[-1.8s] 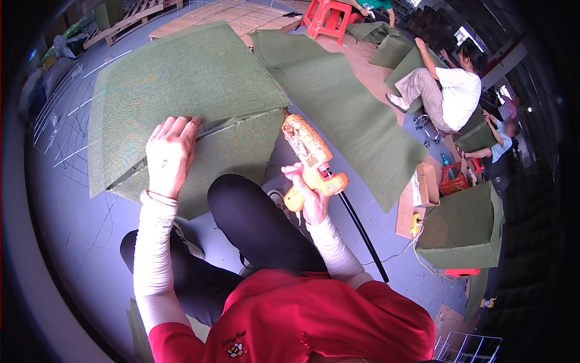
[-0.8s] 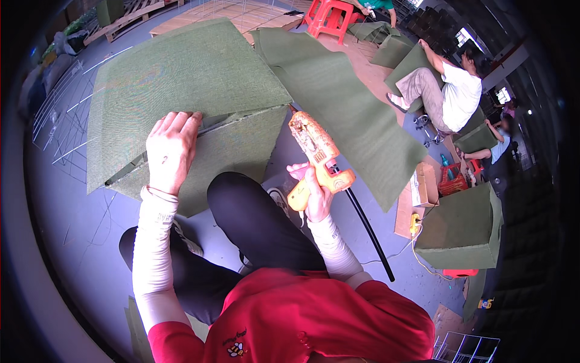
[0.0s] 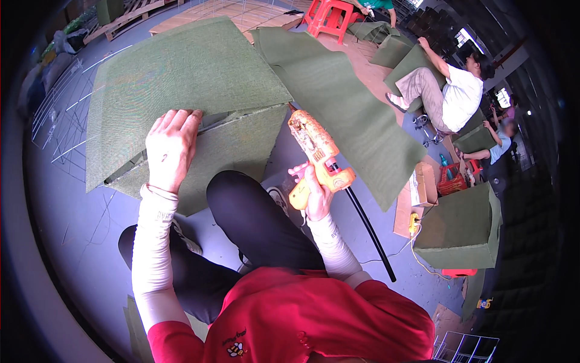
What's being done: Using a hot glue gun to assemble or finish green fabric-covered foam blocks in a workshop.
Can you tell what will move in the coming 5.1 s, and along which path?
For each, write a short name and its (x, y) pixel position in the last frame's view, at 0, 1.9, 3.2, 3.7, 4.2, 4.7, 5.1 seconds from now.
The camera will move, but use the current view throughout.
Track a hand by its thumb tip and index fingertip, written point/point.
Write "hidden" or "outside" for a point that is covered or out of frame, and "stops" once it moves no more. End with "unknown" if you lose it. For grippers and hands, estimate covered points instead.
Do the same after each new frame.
right hand: (310, 166)/(303, 163) (305, 170)/(302, 167) (318, 170)/(306, 162) (330, 175)/(311, 160) (334, 173)/(308, 163) (337, 181)/(312, 158) (337, 178)/(316, 156)

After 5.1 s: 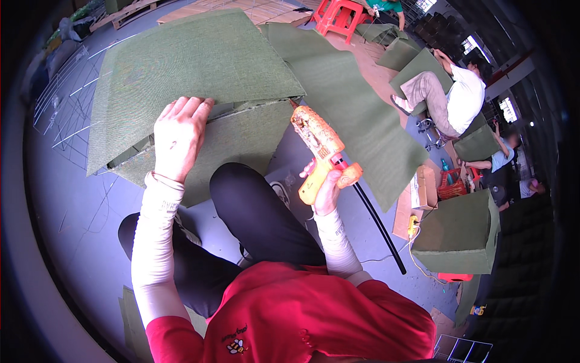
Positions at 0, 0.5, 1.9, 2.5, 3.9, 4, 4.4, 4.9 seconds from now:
orange hot glue gun: (324, 149) (326, 148) (339, 138) (351, 130) (347, 125) (346, 125) (342, 125) (340, 125)
green fabric cover panel: (186, 68) hidden (179, 73) (174, 79) (170, 81) (170, 81) (173, 79) (179, 75)
right hand: (341, 174)/(320, 152) (313, 167)/(316, 161) (352, 153)/(337, 147) (378, 130)/(342, 136) (371, 125)/(346, 127) (370, 126)/(345, 128) (367, 126)/(342, 127) (370, 128)/(336, 122)

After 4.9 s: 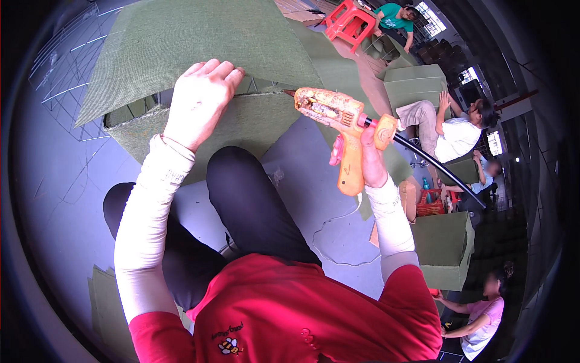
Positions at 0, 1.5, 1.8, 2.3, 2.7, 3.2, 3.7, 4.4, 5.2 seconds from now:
green fabric cover panel: (201, 40) (195, 41) (200, 43) (213, 43) (220, 37) (217, 36) (221, 34) (220, 34) (243, 40)
left hand: (222, 89)/(237, 71) (212, 91)/(227, 71) (210, 91)/(219, 73) (200, 94)/(214, 74) (207, 90)/(223, 70) (207, 88)/(223, 70) (215, 80)/(227, 66) (212, 81)/(226, 67) (205, 88)/(220, 66)
right hand: (374, 128)/(339, 120) (373, 127)/(345, 127) (372, 128)/(342, 129) (375, 129)/(342, 128) (370, 129)/(336, 126) (370, 126)/(334, 125) (367, 125)/(329, 125) (373, 125)/(333, 126) (364, 125)/(325, 130)

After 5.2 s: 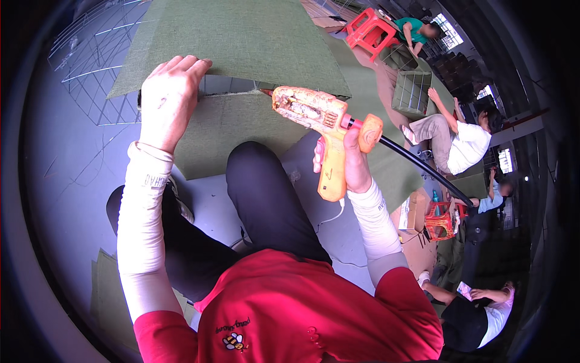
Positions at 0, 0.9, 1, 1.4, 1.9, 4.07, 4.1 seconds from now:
green fabric cover panel: (231, 34) (239, 35) (241, 35) (246, 35) (251, 37) (247, 45) (248, 45)
left hand: (190, 83)/(206, 61) (193, 72)/(198, 61) (193, 72)/(198, 62) (193, 70)/(196, 61) (183, 81)/(197, 63) (179, 83)/(187, 72) (180, 82)/(187, 72)
right hand: (358, 128)/(318, 132) (363, 128)/(323, 128) (363, 127)/(323, 125) (359, 126)/(320, 122) (359, 123)/(312, 119) (365, 118)/(319, 114) (364, 118)/(318, 115)

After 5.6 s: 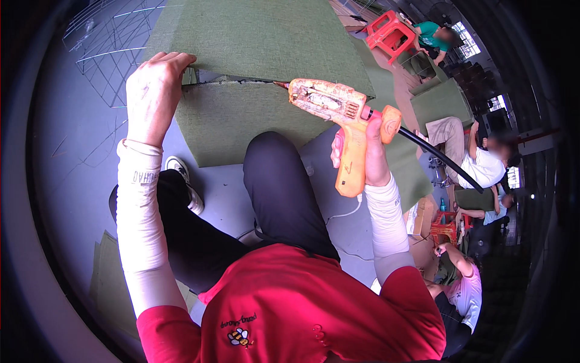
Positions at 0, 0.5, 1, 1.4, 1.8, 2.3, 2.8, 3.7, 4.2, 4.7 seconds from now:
orange hot glue gun: (345, 114) (347, 116) (349, 117) (350, 117) (353, 118) (356, 119) (362, 120) stops
left hand: (183, 67)/(192, 58) (182, 67)/(189, 59) (179, 67)/(187, 58) (180, 65)/(186, 56) (178, 67)/(184, 59) (179, 67)/(184, 61) (174, 68)/(179, 60) (176, 66)/(181, 59) stops
right hand: (382, 118)/(337, 117) (383, 119)/(340, 115) (383, 120)/(342, 116) (383, 121)/(342, 117) (384, 124)/(344, 132) (390, 124)/(349, 127) (387, 127)/(359, 119) (397, 128)/(355, 125) (400, 130)/(356, 119) (396, 129)/(360, 119)

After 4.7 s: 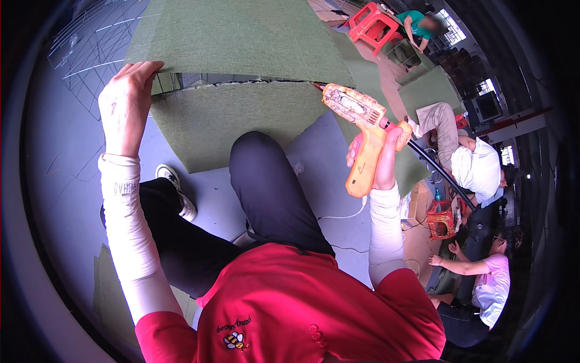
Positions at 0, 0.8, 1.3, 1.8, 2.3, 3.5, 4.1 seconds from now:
orange hot glue gun: (365, 120) (367, 120) (364, 120) (362, 119) (349, 114) (353, 113) (391, 73)
green fabric cover panel: (234, 31) (236, 30) (238, 30) (243, 27) (259, 18) (272, 18) outside
left hand: (153, 72)/(158, 64) (155, 71)/(160, 62) (156, 70)/(161, 62) (161, 66)/(165, 58) (166, 61)/(170, 50) (173, 61)/(178, 50) (165, 3)/outside
right hand: (401, 127)/(361, 118) (400, 128)/(361, 121) (399, 129)/(358, 123) (401, 129)/(354, 125) (398, 118)/(343, 131) (417, 118)/(335, 112) (471, 67)/(359, 59)

